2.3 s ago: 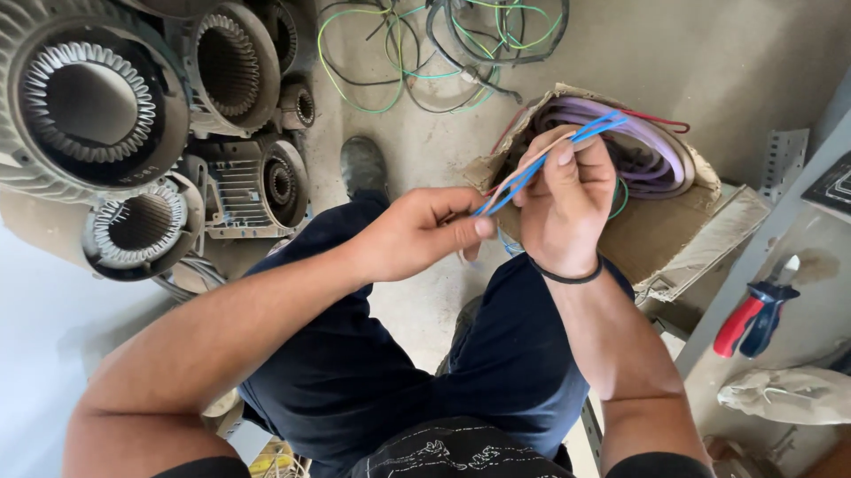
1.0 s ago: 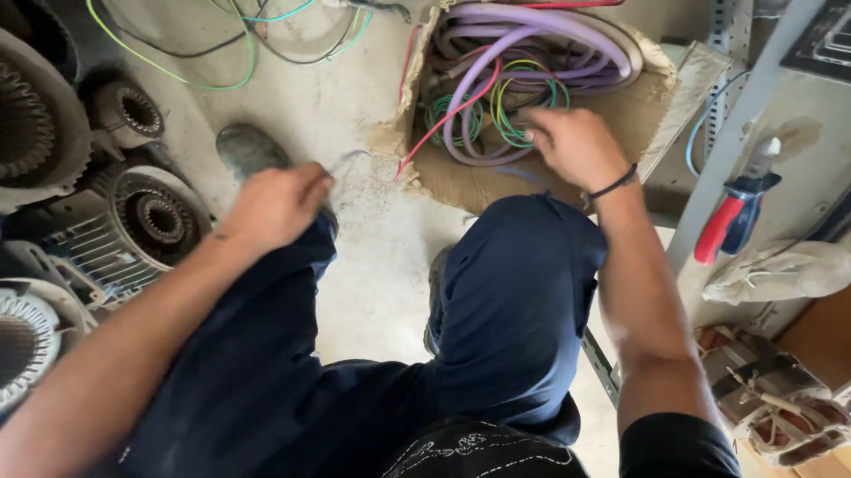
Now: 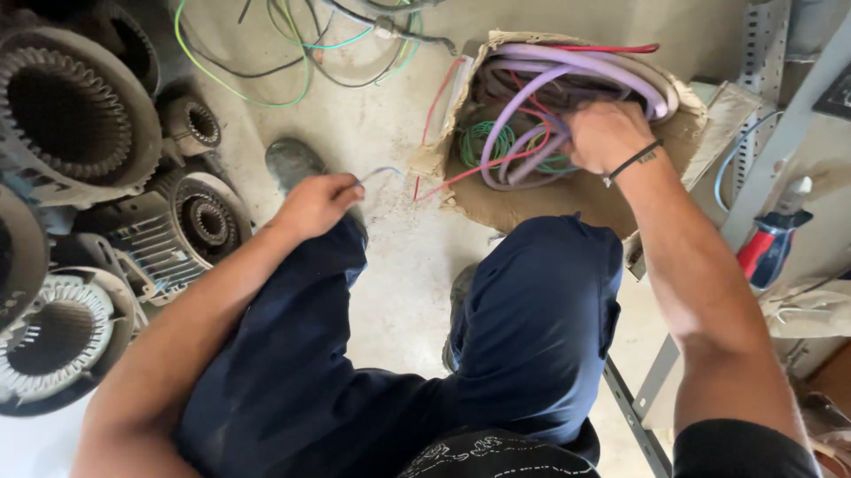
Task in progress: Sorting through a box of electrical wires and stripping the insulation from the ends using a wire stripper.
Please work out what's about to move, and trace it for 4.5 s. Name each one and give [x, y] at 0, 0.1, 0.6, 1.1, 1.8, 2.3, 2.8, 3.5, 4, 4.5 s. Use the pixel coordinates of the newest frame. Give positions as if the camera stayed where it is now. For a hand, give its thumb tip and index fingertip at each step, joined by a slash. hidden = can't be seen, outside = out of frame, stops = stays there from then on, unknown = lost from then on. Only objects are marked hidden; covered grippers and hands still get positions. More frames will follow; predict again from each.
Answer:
bunch of short blue, beige and brown wires: [359, 182] [349, 174] [354, 181] [362, 191] [348, 193] [345, 192] [343, 190] [340, 189] [338, 194] [340, 198]
coil of purple tubing: [572, 100] [568, 108] [568, 98] [567, 90] [567, 90] [567, 90] [566, 84] [581, 148] [588, 145] [576, 91]
small coil of green wire: [484, 143] [484, 143] [484, 143] [484, 143] [488, 134] [544, 133] [563, 164] stops
coil of green and yellow wire: [552, 149] [550, 134] [560, 127] [550, 134] stops
long red wire: [479, 167] [479, 167] [479, 167] [479, 167] [479, 167] [479, 167] [479, 167] [446, 175] [463, 174] [492, 196]
left hand: [360, 194]/[355, 201] [350, 185]/[348, 195] [356, 188]/[355, 196] [358, 201]/[357, 203] [348, 203]/[339, 211] [344, 201]/[336, 208] [340, 201]/[334, 204] [339, 198]/[334, 205] stops
right hand: [566, 148]/[574, 132] [572, 166]/[581, 153] [567, 184]/[568, 168] [557, 190]/[571, 171] [497, 158]/[500, 151] [560, 140]/[563, 149] [513, 131]/[512, 62] [540, 166]/[524, 157] [547, 194]/[543, 171] [533, 159]/[530, 130]

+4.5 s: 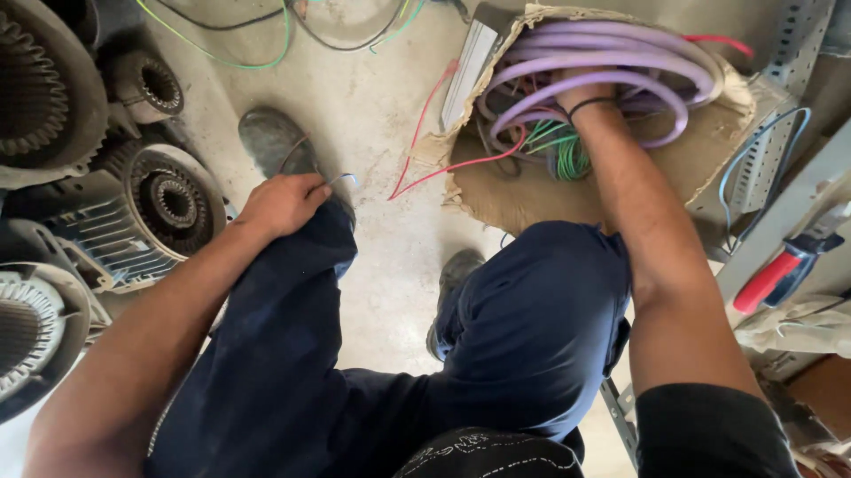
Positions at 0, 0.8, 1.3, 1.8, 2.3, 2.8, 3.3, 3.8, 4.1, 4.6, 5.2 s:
bunch of short blue, beige and brown wires: [328, 183] [362, 146] [468, 177] [472, 210] [484, 210] [470, 239] [448, 265] [459, 252] [455, 229] [398, 192] [403, 195]
short blue wire: hidden hidden [484, 134] [494, 170] [518, 166] [527, 204] [514, 328] [524, 262] [488, 253] [636, 188] hidden
coil of purple tubing: [598, 82] [617, 123] stops
left hand: [327, 189]/[322, 197] [364, 162]/[383, 154] [461, 201]/[481, 180] [475, 229]/[494, 220] [472, 239]/[494, 225] [447, 230]/[456, 206] [466, 273]/[461, 245] [453, 280]/[472, 272] [471, 252]/[478, 215] [406, 207]/[403, 224] [411, 215]/[404, 227]
right hand: [540, 151]/[540, 119] [566, 159]/[566, 150] [460, 251]/[474, 242] [482, 239]/[480, 195] [513, 191]/[483, 177] [530, 234]/[496, 205] [509, 322]/[484, 293] [518, 280]/[492, 255] [491, 245]/[481, 238] [657, 147]/[646, 122] [568, 187]/[564, 162]

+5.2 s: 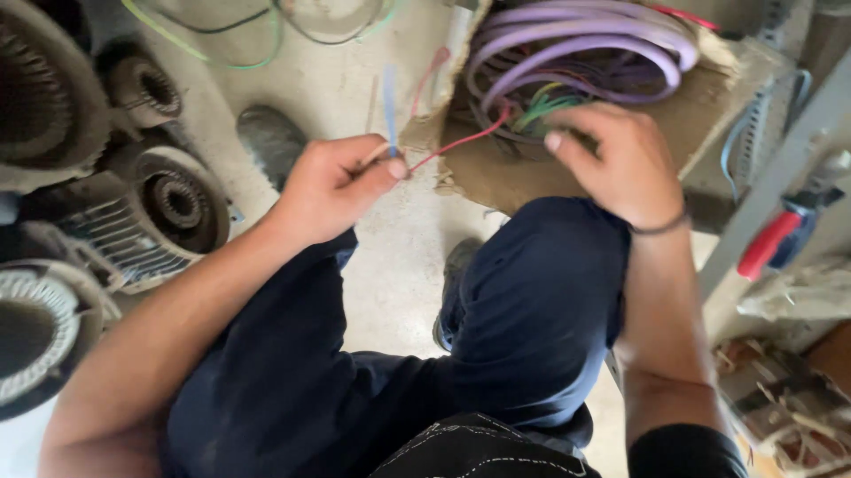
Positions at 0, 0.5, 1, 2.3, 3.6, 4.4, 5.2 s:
bunch of short blue, beige and brown wires: [391, 151] [405, 154] [402, 162] [443, 133] [413, 95] [419, 97] [425, 88]
left hand: [399, 171]/[393, 184] [401, 154]/[423, 134] [408, 181]/[434, 122] [287, 54]/[327, 14] [404, 128]/[403, 75] [322, 66]/[342, 49] [401, 109]/[416, 100]
right hand: [554, 146]/[550, 123] [458, 150]/[457, 139] [421, 166]/[424, 170] [461, 123]/[471, 105] [433, 75]/[429, 44] [447, 59]/[442, 32] [451, 53]/[444, 30]

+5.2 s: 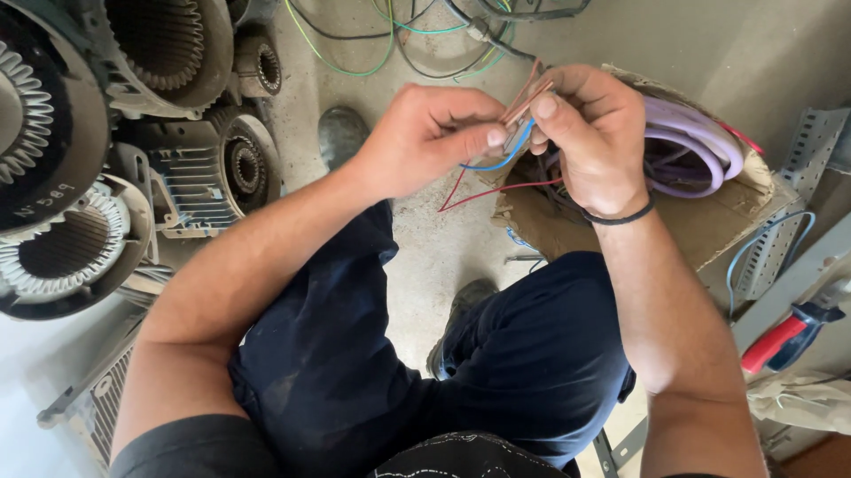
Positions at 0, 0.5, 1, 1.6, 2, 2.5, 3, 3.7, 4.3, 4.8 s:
bunch of short blue, beige and brown wires: [516, 129] [535, 133] [522, 128] [516, 128] [508, 127] [505, 124] [465, 117] outside outside outside
left hand: [496, 139]/[508, 136] [413, 21]/[430, 13] [411, 29]/[419, 12] [449, 75]/[445, 73] [471, 96]/[464, 99] [499, 133]/[505, 143] [460, 121]/[463, 121] outside outside outside
right hand: [543, 109]/[539, 93] [578, 102]/[571, 89] [553, 110]/[552, 92] [545, 111]/[545, 91] [533, 118]/[534, 98] [522, 115]/[526, 98] [564, 82]/[566, 82] [542, 76]/[549, 71] [530, 83]/[537, 84] [530, 132]/[533, 120]

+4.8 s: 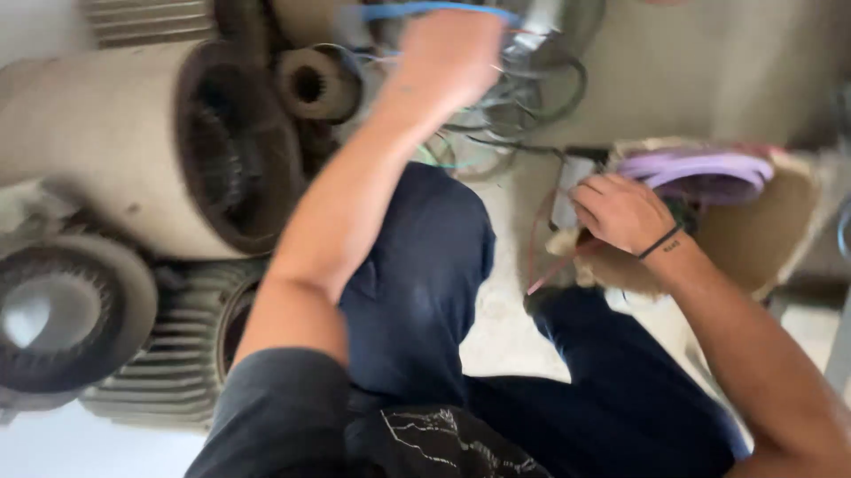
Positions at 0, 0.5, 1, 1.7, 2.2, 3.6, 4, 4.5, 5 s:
bunch of short blue, beige and brown wires: [445, 27] [594, 205] [540, 268] [543, 288] [555, 291] [595, 312] [592, 291] [706, 172] [690, 220]
short blue wire: hidden hidden hidden hidden hidden hidden hidden [706, 221] [689, 244]
small coil of green wire: [675, 226] [675, 226] [675, 226] [658, 231] [641, 221] [608, 237] [608, 237] hidden hidden
coil of green and yellow wire: hidden [639, 213] [639, 213] [639, 213] [639, 213] [668, 207] [745, 197] stops
left hand: [489, 46]/[489, 42] [606, 228]/[612, 220] [555, 287]/[536, 285] [549, 313]/[538, 307] [559, 316]/[549, 307] [601, 327]/[592, 315] [601, 310]/[591, 299] [721, 187]/[725, 183] [722, 237]/[735, 232]
right hand: [580, 206]/[577, 197] [528, 266]/[544, 241] [529, 274]/[543, 252] [653, 249]/[656, 247] [619, 248]/[622, 248] [596, 231]/[598, 234] [615, 239]/[624, 239] [703, 230]/[711, 219] [677, 246]/[690, 247]

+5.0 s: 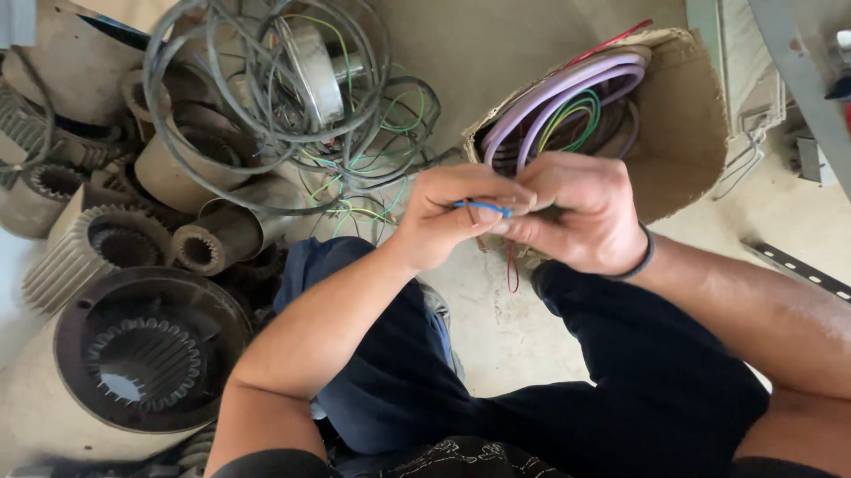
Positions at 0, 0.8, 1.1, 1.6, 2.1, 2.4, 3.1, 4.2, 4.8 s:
bunch of short blue, beige and brown wires: [481, 208] [453, 174] [462, 147] [471, 147] [483, 181] [478, 162] [470, 158] [461, 157] [398, 108]
short blue wire: [512, 219] [511, 196] [499, 154] [502, 135] [501, 169] [507, 150] [517, 142] [498, 145] [566, 168]
left hand: [501, 215]/[522, 192] [454, 160]/[514, 149] [462, 134]/[500, 128] [489, 154]/[508, 125] [509, 185]/[510, 149] [481, 176]/[500, 118] [479, 170]/[481, 159] [475, 167]/[479, 180] [405, 125]/[420, 118]
right hand: [500, 231]/[518, 218] [504, 201]/[520, 197] [506, 146]/[513, 158] [495, 147]/[494, 145] [491, 183]/[487, 171] [516, 149]/[514, 158] [513, 147]/[507, 134] [515, 137]/[512, 130] [617, 151]/[620, 148]

